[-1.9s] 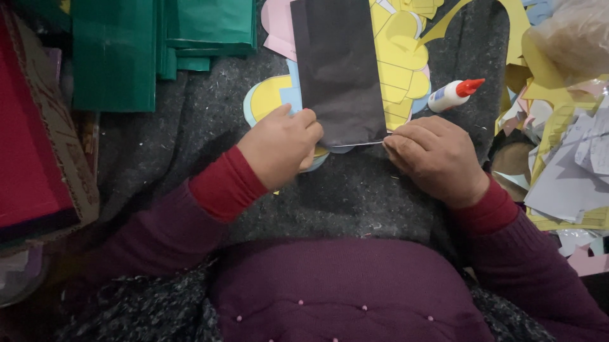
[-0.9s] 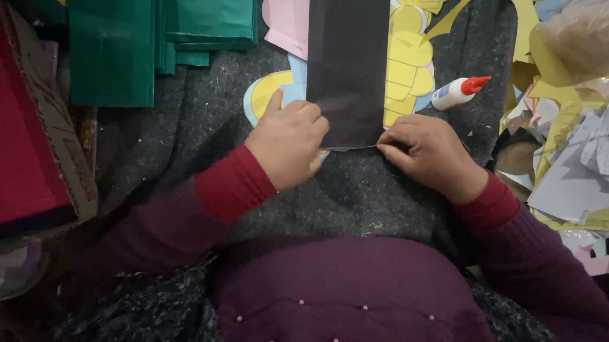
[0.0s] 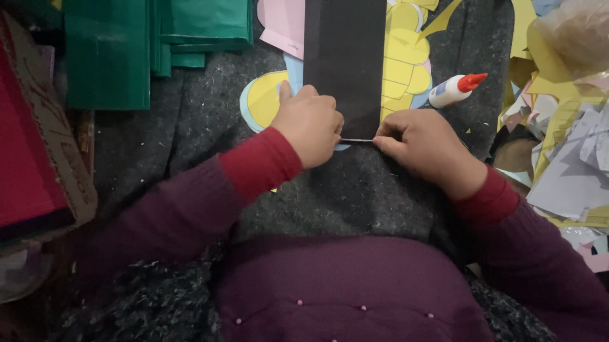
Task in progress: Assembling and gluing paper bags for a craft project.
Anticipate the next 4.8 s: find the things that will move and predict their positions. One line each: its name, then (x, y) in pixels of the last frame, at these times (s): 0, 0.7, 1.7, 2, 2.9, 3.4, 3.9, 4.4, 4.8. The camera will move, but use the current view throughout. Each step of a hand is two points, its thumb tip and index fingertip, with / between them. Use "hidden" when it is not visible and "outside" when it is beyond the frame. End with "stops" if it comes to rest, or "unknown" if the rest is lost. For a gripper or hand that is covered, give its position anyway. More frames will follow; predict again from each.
left hand: (333, 135)/(330, 135) (327, 131)/(327, 133) (315, 125)/(307, 125) (308, 131)/(300, 132) (294, 130)/(293, 125) (292, 129)/(292, 126) (335, 167)/(350, 142) (335, 181)/(334, 140) (337, 180)/(331, 137)
right hand: (376, 141)/(381, 143) (372, 139)/(383, 143) (347, 176)/(341, 144) (346, 175)/(340, 143) (347, 175)/(342, 143) (341, 168)/(338, 136) (342, 157)/(340, 137) (344, 160)/(345, 133) (347, 159)/(350, 135)

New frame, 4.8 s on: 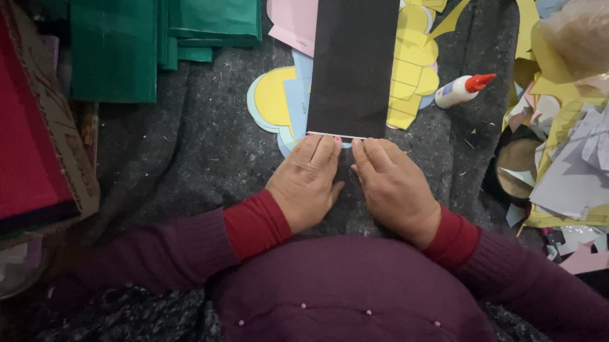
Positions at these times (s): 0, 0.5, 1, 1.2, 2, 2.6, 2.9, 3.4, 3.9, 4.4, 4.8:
left hand: (341, 182)/(337, 139) (340, 178)/(327, 138) (331, 168)/(303, 143) (348, 193)/(356, 153) (344, 206)/(339, 148) (327, 191)/(318, 142) (323, 174)/(318, 140) (303, 100)/(300, 77) (336, 161)/(340, 149) (331, 157)/(341, 141) (329, 115)/(326, 115)
right hand: (353, 162)/(357, 137) (366, 163)/(373, 139) (370, 165)/(394, 147) (364, 174)/(360, 147) (374, 171)/(381, 147) (380, 163)/(389, 144) (383, 157)/(389, 146) (388, 129)/(401, 133) (342, 16)/outside (341, 7)/outside outside

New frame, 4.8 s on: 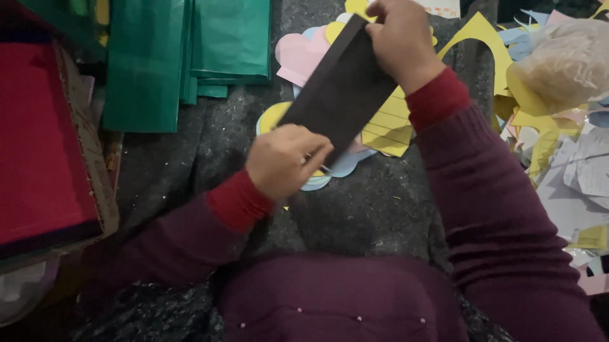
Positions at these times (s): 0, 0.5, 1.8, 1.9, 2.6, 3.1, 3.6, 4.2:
black paper bag: (341, 93) (339, 133) (331, 130) (323, 132) (331, 129) (335, 130) (337, 131) (364, 37)
left hand: (325, 145)/(323, 145) (300, 119)/(290, 89) (332, 171)/(298, 109) (329, 171)/(300, 109) (334, 170)/(299, 107) (335, 170)/(299, 103) (314, 175)/(319, 147) (305, 27)/(306, 36)
right hand: (372, 23)/(371, 9) (369, 93)/(366, 102) (329, 152)/(368, 89) (309, 170)/(331, 99) (333, 154)/(366, 94) (336, 154)/(386, 93) (357, 136)/(406, 77) (400, 205)/(441, 129)

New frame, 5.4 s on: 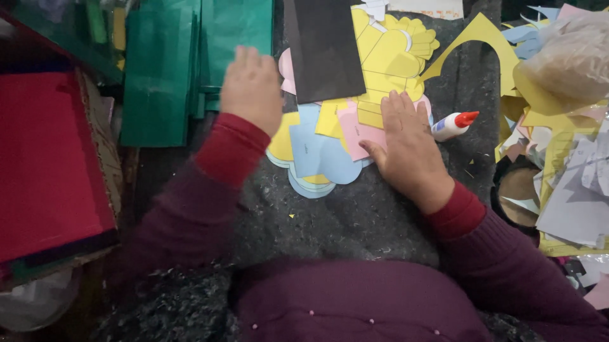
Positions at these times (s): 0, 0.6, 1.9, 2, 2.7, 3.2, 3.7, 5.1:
green paper bag: (238, 30) (237, 36) (349, 80) (348, 83) (361, 92) (339, 101) stops
left hand: (274, 93)/(260, 63) (261, 93)/(252, 85) (306, 115)/(290, 88) (306, 122)/(293, 89) (316, 133)/(290, 80) (309, 144)/(286, 96) (342, 217)/(352, 185) (346, 246)/(342, 177)
right hand: (364, 143)/(386, 99) (359, 147)/(376, 109) (385, 137)/(374, 134) (385, 136)/(376, 137) (387, 172)/(383, 155) (390, 170)/(385, 163) (365, 205)/(352, 179) (371, 193)/(363, 175)

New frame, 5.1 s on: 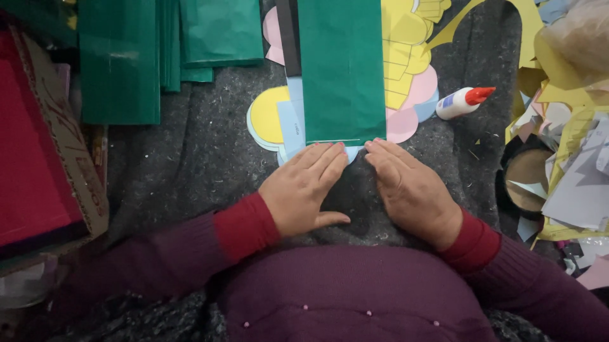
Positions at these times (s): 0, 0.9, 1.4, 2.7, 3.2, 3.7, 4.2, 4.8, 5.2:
left hand: (348, 225)/(346, 152) (344, 208)/(333, 148) (360, 235)/(362, 153) (329, 234)/(325, 152) (329, 215)/(314, 145) (312, 184)/(305, 149) (306, 163)/(303, 138) stops
right hand: (377, 170)/(369, 150) (387, 161)/(384, 144) (381, 165)/(380, 143) (354, 191)/(350, 153) (354, 189)/(350, 152) stops

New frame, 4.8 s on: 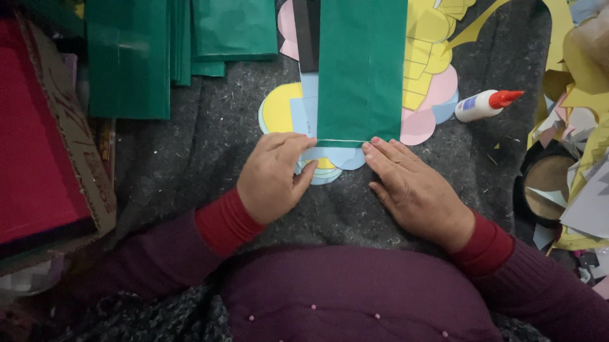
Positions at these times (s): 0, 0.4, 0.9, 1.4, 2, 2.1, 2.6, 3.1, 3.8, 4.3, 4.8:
green paper bag: (362, 66) (361, 65) (359, 66) (361, 68) (363, 73) (363, 73) (369, 73) (368, 71) (368, 71) (370, 73) (370, 77)
white glue bottle with orange cap: (483, 105) (483, 105) (483, 105) (483, 105) (471, 106) (464, 114) (370, 118) (355, 121) (350, 125) (365, 119) (415, 127)
left hand: (314, 160)/(313, 135) (312, 156)/(317, 136) (317, 145)/(325, 121) (321, 153)/(330, 142) (321, 154)/(329, 144) (324, 156)/(331, 146) (324, 160)/(327, 149) (321, 155)/(324, 143) (321, 155)/(322, 146) (318, 154)/(322, 136) (324, 168)/(325, 163)
right hand: (368, 185)/(365, 150) (368, 184)/(365, 150) (371, 183)/(364, 149) (494, 131)/(522, 126) (455, 117)/(482, 97) (447, 130)/(466, 98) (361, 135)/(361, 114) (340, 132)/(347, 122) (336, 137)/(343, 121) (355, 129)/(355, 118) (428, 128)/(413, 118)

